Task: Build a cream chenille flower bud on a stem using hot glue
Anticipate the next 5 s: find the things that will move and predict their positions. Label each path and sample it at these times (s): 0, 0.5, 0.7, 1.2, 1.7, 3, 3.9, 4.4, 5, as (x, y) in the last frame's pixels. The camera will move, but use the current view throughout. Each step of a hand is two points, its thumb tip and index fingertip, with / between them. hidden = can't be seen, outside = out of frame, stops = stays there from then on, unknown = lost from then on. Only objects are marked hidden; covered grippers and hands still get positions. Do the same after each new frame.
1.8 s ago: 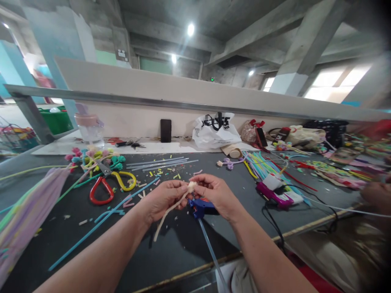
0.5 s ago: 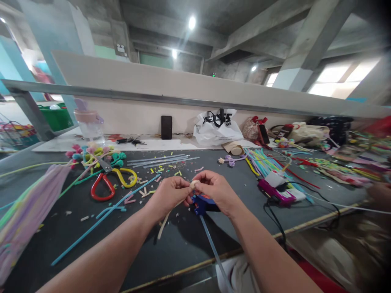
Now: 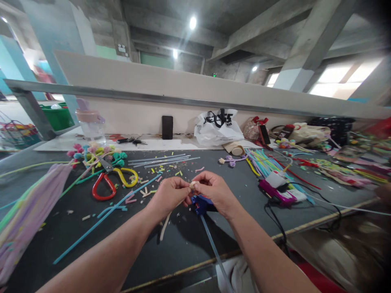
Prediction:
cream chenille flower bud on a stem: (192, 186) (193, 185) (196, 187) (196, 191) (194, 193) (155, 158) (149, 213) (115, 219) (134, 207)
scissors with red and yellow handles: (112, 174) (112, 174) (112, 174) (112, 174) (112, 174) (112, 174) (112, 174) (110, 170) (151, 148)
left hand: (192, 190)/(191, 192) (194, 187)/(191, 190) (194, 190)/(192, 192) (199, 191)/(197, 199) (199, 192)/(194, 201) (155, 160)/(158, 157) (141, 213)/(159, 214) (99, 215)/(132, 218) (126, 205)/(142, 205)
right hand: (193, 185)/(195, 183) (198, 186)/(195, 173) (200, 189)/(194, 179) (197, 190)/(195, 187) (196, 190)/(195, 190) (226, 176)/(223, 182) (180, 176)/(180, 183) (106, 187)/(109, 169) (142, 161)/(135, 153)

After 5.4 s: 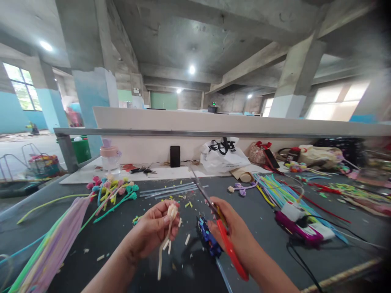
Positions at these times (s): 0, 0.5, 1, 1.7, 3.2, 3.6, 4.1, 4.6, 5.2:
scissors with red and yellow handles: (218, 218) (206, 230) (205, 233) (206, 236) (206, 239) (212, 225) (205, 235) (205, 232) (214, 224)
left hand: (172, 217)/(176, 208) (179, 222)/(177, 215) (179, 225)/(176, 222) (178, 226)/(177, 220) (181, 229)/(177, 227) (177, 220)/(177, 212) (182, 222)/(179, 216) (182, 228)/(182, 214) (179, 214)/(178, 203)
right hand: (212, 223)/(207, 203) (213, 246)/(200, 220) (213, 249)/(199, 221) (214, 255)/(199, 225) (212, 256)/(198, 234) (218, 240)/(205, 215) (218, 253)/(200, 225) (216, 249)/(200, 223) (216, 241)/(207, 217)

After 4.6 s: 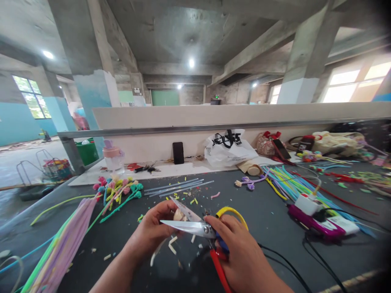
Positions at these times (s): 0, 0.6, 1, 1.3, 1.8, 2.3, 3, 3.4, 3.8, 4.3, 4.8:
cream chenille flower bud on a stem: (178, 216) (176, 209) (178, 210) (179, 211) (181, 215) (180, 212) (173, 202) (210, 216) (215, 222) (206, 229) (206, 228)
scissors with red and yellow handles: (210, 231) (220, 222) (222, 221) (215, 230) (211, 231) (212, 224) (176, 250) (172, 219) stops
left hand: (184, 228)/(184, 213) (180, 213)/(179, 201) (178, 215)/(176, 197) (182, 221)/(178, 209) (184, 223)/(179, 216) (181, 216)/(178, 211) (171, 205)/(175, 207) (212, 220)/(206, 229) (195, 221)/(198, 224) (200, 227)/(201, 226) (197, 226)/(200, 228)
right hand: (222, 249)/(205, 221) (222, 240)/(211, 214) (226, 238)/(216, 212) (224, 245)/(209, 218) (221, 248)/(206, 222) (219, 239)/(209, 217) (179, 223)/(178, 222) (210, 219)/(198, 223) (214, 223)/(211, 240) (207, 227)/(205, 241) (206, 227)/(205, 246)

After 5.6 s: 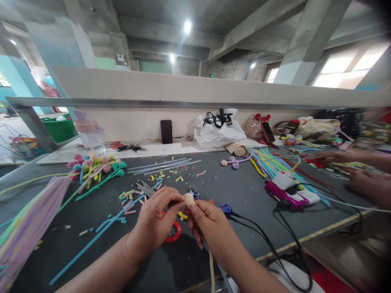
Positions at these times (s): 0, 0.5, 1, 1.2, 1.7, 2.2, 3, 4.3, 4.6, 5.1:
left hand: (181, 202)/(183, 205) (187, 206)/(184, 205) (188, 203)/(187, 209) (188, 202)/(187, 209) (190, 202)/(185, 211) (184, 200)/(186, 206) (183, 203)/(184, 206) (184, 203)/(182, 209) (185, 207)/(182, 210) (183, 205)/(182, 213)

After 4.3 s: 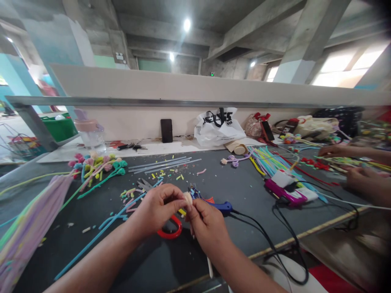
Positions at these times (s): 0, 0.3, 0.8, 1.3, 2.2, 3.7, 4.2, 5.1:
left hand: (186, 199)/(184, 206) (186, 203)/(184, 207) (185, 202)/(183, 210) (183, 200)/(183, 209) (184, 201)/(183, 205) (184, 204)/(183, 207) (184, 205)/(182, 214) (182, 200)/(185, 202)
right hand: (188, 204)/(188, 220) (189, 206)/(189, 221) (189, 205)/(190, 220) (188, 204)/(189, 219) (186, 206)/(187, 218) (188, 207)/(188, 216) (190, 208)/(190, 219) (187, 205)/(191, 212)

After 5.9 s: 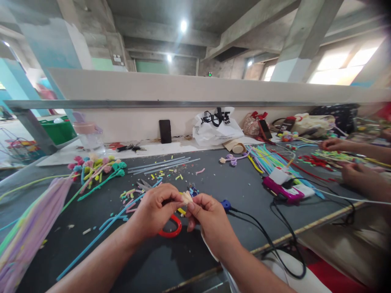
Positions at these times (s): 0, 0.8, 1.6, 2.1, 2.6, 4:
left hand: (181, 201)/(181, 207) (181, 195)/(182, 179) (190, 199)/(188, 213) (188, 196)/(189, 207) (192, 198)/(190, 210) (193, 201)/(185, 213)
right hand: (186, 201)/(190, 208) (196, 195)/(191, 202) (203, 201)/(196, 194) (199, 202)/(190, 194) (201, 200)/(196, 200) (197, 203)/(198, 209)

